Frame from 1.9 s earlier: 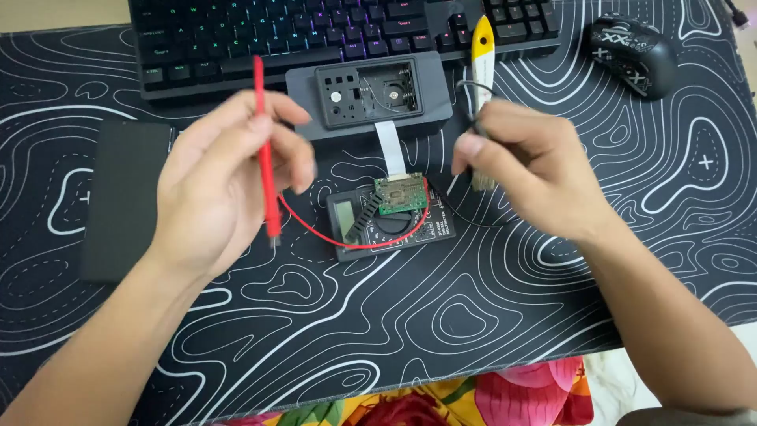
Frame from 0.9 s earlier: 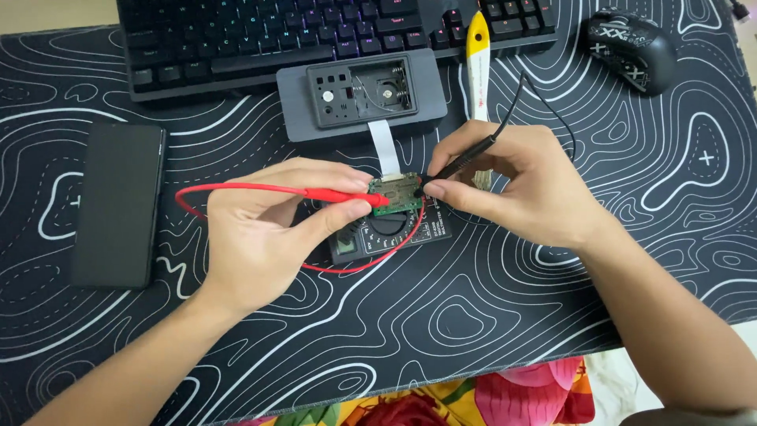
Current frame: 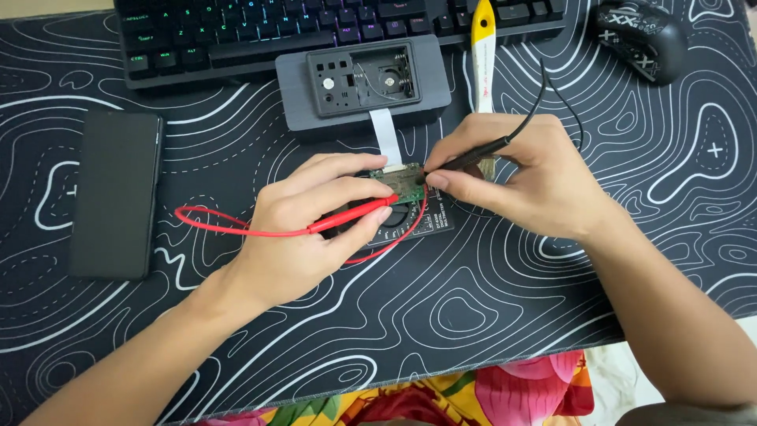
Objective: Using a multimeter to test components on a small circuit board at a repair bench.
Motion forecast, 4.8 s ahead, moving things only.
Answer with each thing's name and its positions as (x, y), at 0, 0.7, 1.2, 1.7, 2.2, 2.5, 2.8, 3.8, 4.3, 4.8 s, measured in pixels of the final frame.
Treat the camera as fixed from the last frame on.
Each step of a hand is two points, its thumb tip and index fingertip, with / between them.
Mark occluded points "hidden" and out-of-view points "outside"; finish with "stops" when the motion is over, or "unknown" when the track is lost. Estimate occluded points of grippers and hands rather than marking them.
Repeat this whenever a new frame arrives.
red multimeter probe: (355, 213) (349, 221) (350, 223) stops
black multimeter probe: (468, 159) (468, 170) (468, 175) (477, 178) (473, 179) (472, 178) (473, 181) (478, 185) (480, 180) (481, 178)

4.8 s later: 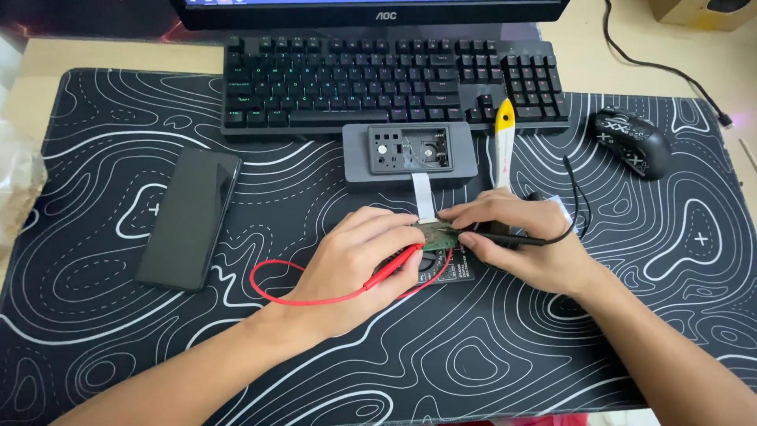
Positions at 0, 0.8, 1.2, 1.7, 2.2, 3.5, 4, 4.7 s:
red multimeter probe: (393, 265) (394, 266) (394, 259) (394, 264) (384, 257) (333, 273) (350, 266) (350, 281)
black ribbed strip: hidden hidden hidden hidden hidden (373, 234) (378, 240) (387, 249)
left hand: (417, 254)/(420, 247) (417, 255)/(421, 249) (417, 252)/(426, 243) (416, 252)/(424, 244) (410, 243)/(418, 237) (348, 212)/(370, 223) (395, 242)/(392, 215) (397, 255)/(396, 233)
right hand: (463, 241)/(456, 229) (463, 241)/(450, 231) (462, 244)/(450, 230) (462, 247)/(452, 232) (454, 241)/(449, 233) (465, 232)/(455, 205) (448, 257)/(444, 216) (445, 262)/(447, 223)

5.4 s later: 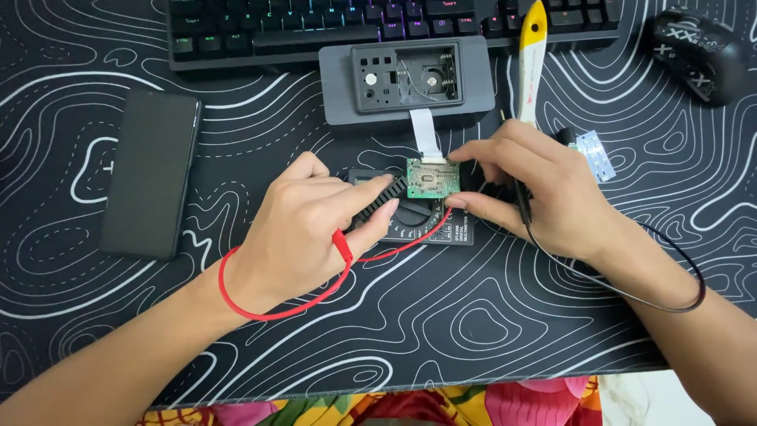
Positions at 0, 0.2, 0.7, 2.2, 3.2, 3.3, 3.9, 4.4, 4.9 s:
red multimeter probe: (341, 243) (338, 241) (343, 248) (384, 203) (378, 201) (376, 206) (379, 217) (375, 217) (377, 228)
black multimeter probe: (519, 183) (520, 184) (519, 190) (544, 168) (538, 157) (527, 170) (516, 169) stops
left hand: (392, 203)/(389, 180) (389, 196)/(385, 177) (393, 199)/(387, 180) (417, 208)/(416, 200) (418, 201)/(432, 193) (418, 201)/(431, 190) (412, 210)/(427, 197) (411, 208)/(423, 200) (413, 209)/(417, 200)
right hand: (454, 204)/(457, 159) (455, 205)/(455, 161) (454, 207)/(454, 163) (624, 147)/(509, 163) (487, 162)/(469, 172) (483, 169)/(466, 174) (478, 175)/(464, 166) (476, 174)/(463, 168) (473, 181)/(461, 169)

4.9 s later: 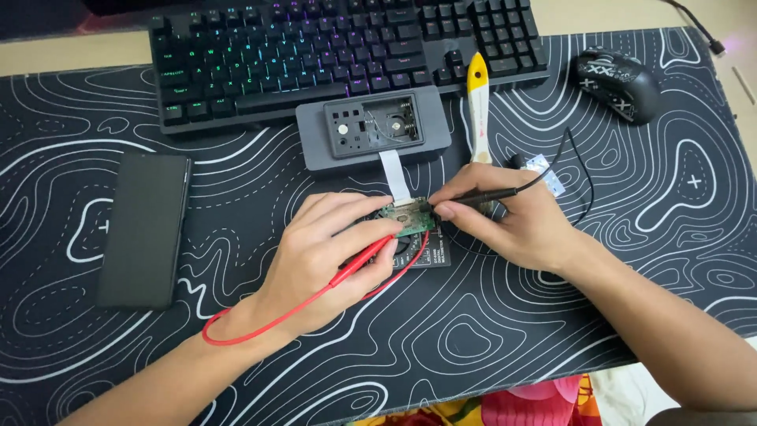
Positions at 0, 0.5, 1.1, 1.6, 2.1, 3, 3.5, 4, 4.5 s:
black multimeter probe: (477, 198) (475, 205) (477, 205) (467, 210) (470, 206) (467, 206) (459, 208) (457, 215) (454, 215)
right hand: (442, 210)/(431, 200) (442, 218)/(432, 203) (442, 216)/(431, 202) (432, 220)/(421, 207) (433, 215)/(423, 206) (429, 217)/(420, 202) (425, 217)/(414, 204) (422, 223)/(410, 207) (420, 223)/(412, 209)

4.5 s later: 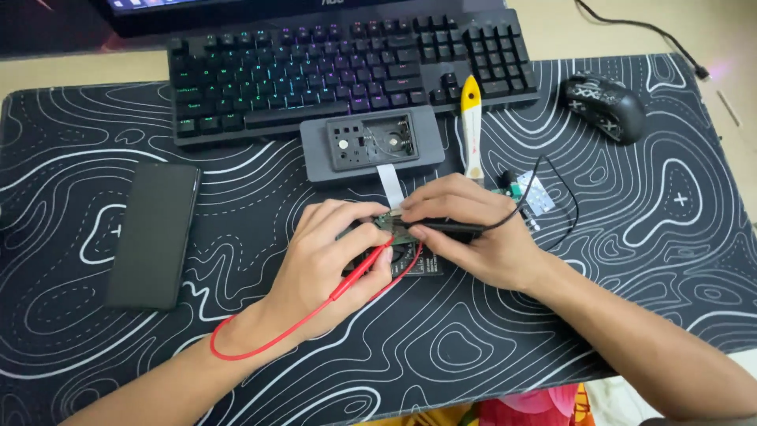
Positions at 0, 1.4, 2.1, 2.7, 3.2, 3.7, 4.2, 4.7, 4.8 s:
black multimeter probe: (444, 226) (463, 216) (466, 218) (463, 228) (465, 235) (468, 235) (471, 226) (471, 218) (472, 219)
green circuit board with white ribbon cable: (397, 228) (405, 226) (405, 227) (405, 231) (410, 222) (406, 221) (407, 214) (406, 223) (405, 222)
left hand: (387, 248)/(384, 247) (385, 247)/(390, 241) (386, 249)/(393, 242) (387, 251)/(390, 246) (388, 249)/(391, 240) (389, 245)/(389, 236) (389, 241)/(388, 228) (387, 246)/(390, 240) (386, 246)/(389, 241)
right hand: (412, 233)/(404, 220) (432, 225)/(422, 214) (434, 226)/(426, 219) (429, 237)/(421, 224) (430, 233)/(422, 220) (433, 236)/(424, 223) (435, 231)/(424, 215) stops

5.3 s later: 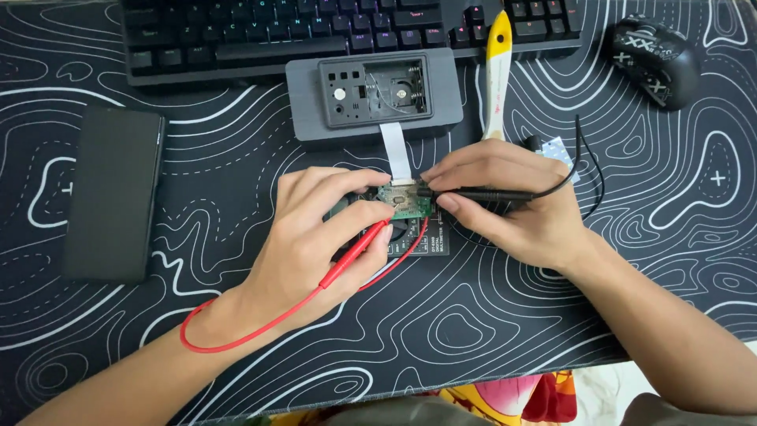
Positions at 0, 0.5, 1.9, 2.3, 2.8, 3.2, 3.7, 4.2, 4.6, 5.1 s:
red multimeter probe: (354, 253) (355, 260) (297, 194) (308, 244) (307, 237) (309, 237) (313, 240) (266, 236) (370, 293) (341, 202)
black multimeter probe: (488, 194) (489, 191) (493, 161) (467, 169) (462, 172) (461, 169) (459, 170) (479, 153) (430, 239) (487, 176)
black ribbed strip: hidden hidden (346, 223) (347, 217) (352, 205) (353, 204) (356, 204) (354, 201) hidden hidden
left hand: (382, 223)/(389, 221) (385, 220)/(390, 216) (345, 182)/(365, 181) (371, 238)/(326, 200) (364, 225)/(363, 194) (366, 224)/(364, 190) (373, 222)/(374, 191) (325, 185)/(372, 151) (429, 283)/(434, 168) (378, 204)/(383, 189)
right hand: (439, 200)/(432, 190) (441, 200)/(434, 189) (466, 179)/(445, 170) (429, 221)/(426, 179) (429, 228)/(426, 188) (429, 225)/(430, 189) (429, 224)/(425, 189) (465, 194)/(439, 163) (424, 282)/(408, 258) (471, 182)/(464, 137)

